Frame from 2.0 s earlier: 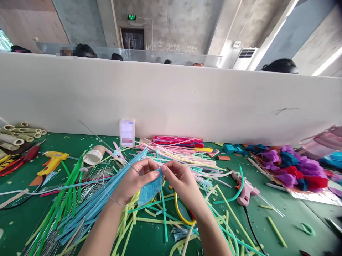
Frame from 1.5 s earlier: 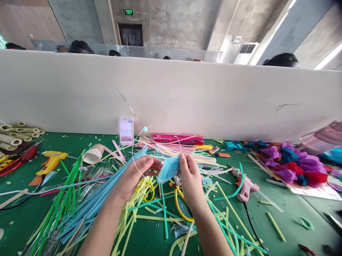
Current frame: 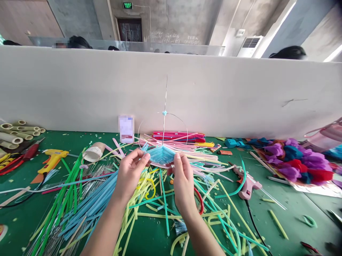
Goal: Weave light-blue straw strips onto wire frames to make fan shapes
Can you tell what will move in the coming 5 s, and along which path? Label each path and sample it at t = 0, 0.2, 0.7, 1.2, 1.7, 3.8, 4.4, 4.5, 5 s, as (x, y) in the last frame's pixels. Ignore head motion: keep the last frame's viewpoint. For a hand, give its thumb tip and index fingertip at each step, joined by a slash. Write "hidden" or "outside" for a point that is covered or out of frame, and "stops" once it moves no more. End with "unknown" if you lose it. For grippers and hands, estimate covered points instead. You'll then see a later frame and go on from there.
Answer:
wire hoop frame with light-blue woven fan: (162, 154) (163, 153) (162, 153) (158, 155) (155, 157) (171, 153) (159, 153) (160, 154) (162, 154)
left hand: (150, 154)/(148, 161) (152, 153)/(152, 159) (151, 151)/(155, 156) (152, 152)/(153, 149) (148, 150)/(150, 149) (65, 117)/(55, 127) (145, 153)/(142, 159) (146, 155)/(142, 160) (150, 155)/(149, 157)
right hand: (177, 154)/(173, 162) (177, 154)/(175, 165) (174, 154)/(172, 164) (168, 154)/(166, 163) (165, 156)/(162, 158) (186, 152)/(181, 150) (174, 154)/(171, 164) (174, 155)/(171, 162) (176, 155)/(177, 162)

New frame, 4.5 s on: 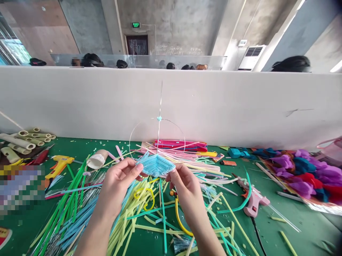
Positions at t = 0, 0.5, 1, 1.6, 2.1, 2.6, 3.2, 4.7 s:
wire hoop frame with light-blue woven fan: (157, 164) (160, 164) (165, 178) (167, 249) (171, 244) (159, 255) (158, 254) (169, 227)
left hand: (143, 165)/(140, 169) (147, 165)/(146, 167) (124, 173)/(130, 168) outside/(146, 254) (112, 244)/(119, 234) outside outside/(158, 255) (130, 228)/(137, 217)
right hand: (170, 166)/(167, 172) (172, 166)/(174, 173) (181, 183)/(179, 184) outside/(183, 242) outside/(185, 244) outside outside/(166, 248) (179, 242)/(176, 221)

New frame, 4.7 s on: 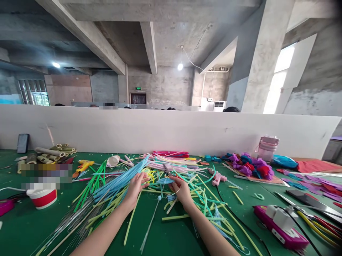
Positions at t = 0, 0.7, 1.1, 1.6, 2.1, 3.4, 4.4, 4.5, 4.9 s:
wire hoop frame with light-blue woven fan: (165, 182) (164, 186) (163, 185) (164, 185) (164, 186) (163, 165) (167, 167) stops
light-blue straw strip: hidden hidden hidden hidden hidden (218, 196) (206, 176) (207, 176) (210, 179)
left hand: (145, 171)/(147, 174) (137, 176)/(138, 178) (158, 188)/(160, 188) (154, 183)/(156, 182) (156, 183)/(157, 182) (164, 180)/(165, 183) (171, 188)/(172, 190) stops
right hand: (170, 182)/(168, 178) (187, 183)/(179, 172) (165, 180)/(163, 184) (186, 172)/(184, 171) (169, 183)/(165, 182) (188, 167)/(187, 162) (175, 173)/(176, 174) unknown

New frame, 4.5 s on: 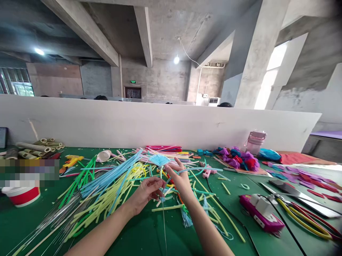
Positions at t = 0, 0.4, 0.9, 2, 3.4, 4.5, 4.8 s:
wire hoop frame with light-blue woven fan: (159, 161) (156, 162) (145, 158) (143, 158) (149, 160) (159, 177) (160, 178)
light-blue straw strip: (197, 169) (200, 172) (219, 177) (205, 160) (205, 174) (165, 176) (164, 179)
left hand: (163, 182)/(164, 185) (162, 181)/(163, 184) (153, 173)/(153, 175) (150, 172)/(151, 173) (155, 178)/(156, 181) (150, 181)/(149, 177) (147, 186)/(148, 187)

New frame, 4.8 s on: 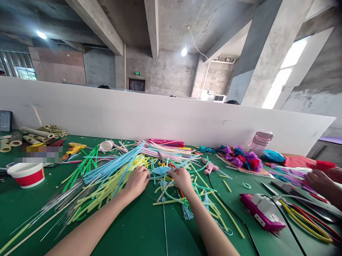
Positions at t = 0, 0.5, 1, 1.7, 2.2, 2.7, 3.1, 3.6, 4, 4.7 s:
wire hoop frame with light-blue woven fan: (161, 171) (158, 171) (156, 173) (157, 171) (156, 173) (156, 172) (154, 175) (154, 177) (154, 178) (156, 170)
light-blue straw strip: (166, 173) (168, 159) (167, 162) (165, 168) (164, 171) (165, 170) (161, 164) (153, 164) (153, 165) (145, 165)
left hand: (148, 178)/(150, 179) (152, 167)/(152, 171) (150, 167)/(149, 171) (151, 167)/(153, 168) (152, 168)/(151, 174) (151, 173)/(152, 175) (152, 172)/(152, 172) (156, 172)/(155, 176) (156, 171)/(153, 173) (153, 165)/(152, 166)
right hand: (170, 170)/(170, 172) (167, 171)/(166, 172) (165, 173)/(163, 175) (164, 172)/(161, 173) (163, 174)/(161, 172) (163, 174)/(162, 174) (159, 173)/(159, 175) (158, 173)/(153, 173) (155, 169)/(154, 172) (162, 164)/(163, 167)

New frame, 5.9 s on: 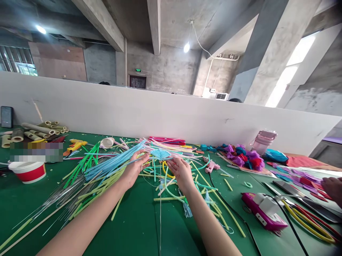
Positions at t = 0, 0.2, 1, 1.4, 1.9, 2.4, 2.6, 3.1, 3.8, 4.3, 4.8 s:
wire hoop frame with light-blue woven fan: (160, 154) (157, 157) (157, 159) (169, 155) (182, 152) (166, 157) (167, 155) (168, 154) (166, 158) (157, 164) (158, 164)
light-blue straw strip: (147, 154) (154, 165) (163, 165) (153, 159) (157, 158) (153, 160) (148, 165) (148, 164) (143, 150) (155, 171) (155, 172)
left hand: (149, 156)/(147, 153) (151, 158)/(151, 157) (153, 161)/(153, 159) (144, 150)/(146, 150) (154, 164)/(154, 161) (153, 164)/(153, 160) (152, 161)/(152, 151) (147, 154)/(151, 168) (133, 148)/(127, 143) (152, 165)/(148, 169) (150, 166)/(145, 171)
right hand: (173, 156)/(174, 159) (170, 158)/(172, 161) (172, 159)/(169, 156) (173, 159)/(176, 161) (185, 156)/(188, 158) (170, 160)/(171, 162) (173, 159)/(174, 160) (177, 155)/(176, 159) (172, 158)/(171, 161) (161, 166)/(161, 171) (160, 173)/(160, 177)

